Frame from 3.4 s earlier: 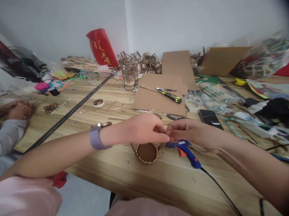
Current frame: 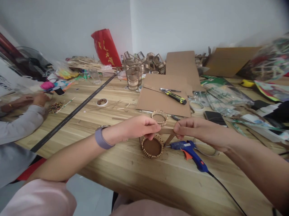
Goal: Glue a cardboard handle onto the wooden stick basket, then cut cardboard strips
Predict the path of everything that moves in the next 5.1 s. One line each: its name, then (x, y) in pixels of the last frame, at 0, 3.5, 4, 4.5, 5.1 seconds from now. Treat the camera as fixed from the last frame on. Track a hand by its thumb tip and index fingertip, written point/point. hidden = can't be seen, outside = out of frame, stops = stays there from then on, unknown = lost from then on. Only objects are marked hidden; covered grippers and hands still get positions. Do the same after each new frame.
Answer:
wooden stick basket with cardboard handle: (152, 145) (161, 155) (161, 156) (161, 158) (158, 159)
black scissors: (177, 119) hidden hidden (203, 154) (205, 124)
left hand: (165, 128)/(152, 139) (181, 134)/(177, 145) (185, 135)/(185, 147) (184, 138)/(185, 149) (182, 141)/(178, 151)

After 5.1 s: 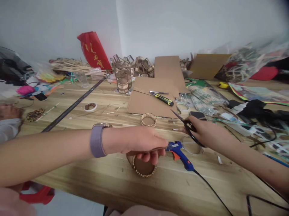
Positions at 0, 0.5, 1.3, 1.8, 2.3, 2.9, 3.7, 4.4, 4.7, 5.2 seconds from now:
wooden stick basket with cardboard handle: (144, 165) (142, 154) (142, 154) (142, 155) (140, 156) (137, 152) stops
black scissors: (188, 125) (185, 125) (180, 124) stops
blue hot glue gun: (179, 152) (179, 152) (179, 152) (179, 152) (176, 150) (193, 149) (186, 148) stops
left hand: (167, 145)/(162, 155) (164, 143)/(159, 153) (163, 144)/(158, 152) (162, 145)/(158, 154) (169, 148)/(154, 155) (156, 145)/(147, 153) stops

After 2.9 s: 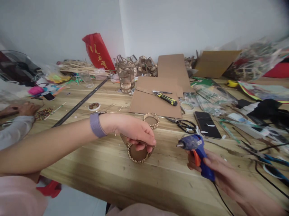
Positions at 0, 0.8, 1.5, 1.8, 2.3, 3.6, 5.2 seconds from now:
blue hot glue gun: (196, 150) (188, 149) (186, 149) (186, 149) (186, 148) (189, 153) (178, 155)
right hand: (198, 157)/(192, 158) (181, 153)/(181, 162) (180, 154)/(180, 162) (181, 153)/(180, 162) (182, 152)/(182, 163) (183, 154)/(183, 165) (184, 162)/(184, 163)

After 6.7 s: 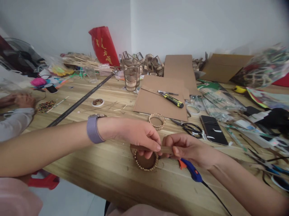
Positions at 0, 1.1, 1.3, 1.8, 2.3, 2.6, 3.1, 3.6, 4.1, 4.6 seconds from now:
wooden stick basket with cardboard handle: (146, 159) (183, 116) (182, 119) (168, 128) (169, 127) (168, 127) (168, 127) (167, 127) (168, 131) (168, 131)
wooden stick ring: (157, 121) (157, 122) (154, 123) (165, 130) (165, 128) (164, 128) (163, 128) (163, 129) (168, 128) (168, 128)
left hand: (161, 150)/(155, 155) (155, 129)/(156, 127) (150, 128)/(152, 130) (161, 139)/(161, 144) (160, 138)/(162, 141) (158, 138)/(161, 141) (157, 138)/(160, 141) (155, 137)/(162, 136) (150, 129)/(150, 136) (150, 129)/(146, 138)
right hand: (172, 151)/(169, 155) (223, 94)/(217, 102) (218, 99)/(213, 104) (192, 113)/(187, 115) (189, 118)/(184, 121) (189, 118)/(184, 122) (189, 119)/(184, 122) (188, 119)/(183, 122) (191, 117)/(186, 120) (192, 118)/(187, 121)

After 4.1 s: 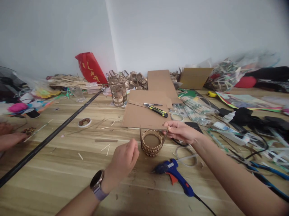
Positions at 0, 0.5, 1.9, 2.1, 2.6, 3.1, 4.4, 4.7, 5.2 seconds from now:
left hand: (134, 146)/(135, 154) (137, 145)/(134, 156) (147, 125)/(149, 126) (147, 125)/(150, 125) (147, 125)/(150, 126) (147, 125)/(150, 126) (146, 125)/(150, 126) (162, 131)/(162, 126) (166, 129)/(166, 131)
right hand: (168, 129)/(167, 132) (170, 130)/(168, 132) (169, 129)/(166, 132) (169, 129)/(166, 132) (169, 129)/(166, 133) (169, 129)/(166, 133) (170, 129)/(169, 127) stops

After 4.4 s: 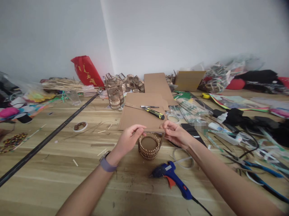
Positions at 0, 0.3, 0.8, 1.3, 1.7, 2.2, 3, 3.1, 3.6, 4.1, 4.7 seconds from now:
left hand: (143, 128)/(146, 129) (158, 134)/(158, 128) (162, 131)/(162, 134) (162, 131)/(161, 134) (162, 131)/(161, 133) (161, 132)/(161, 133) (156, 132)/(156, 131) (157, 132)/(156, 130) (157, 133)/(159, 127) (155, 133)/(155, 127) (124, 128)/(125, 125)
right hand: (166, 131)/(165, 129) (166, 131)/(167, 130) (166, 131)/(165, 131) (168, 128)/(166, 131) (166, 127)/(162, 131) (166, 129)/(161, 132) (162, 128)/(161, 135) (162, 128)/(161, 135) (161, 128)/(161, 134) (161, 128)/(161, 135) (168, 135)/(171, 136)

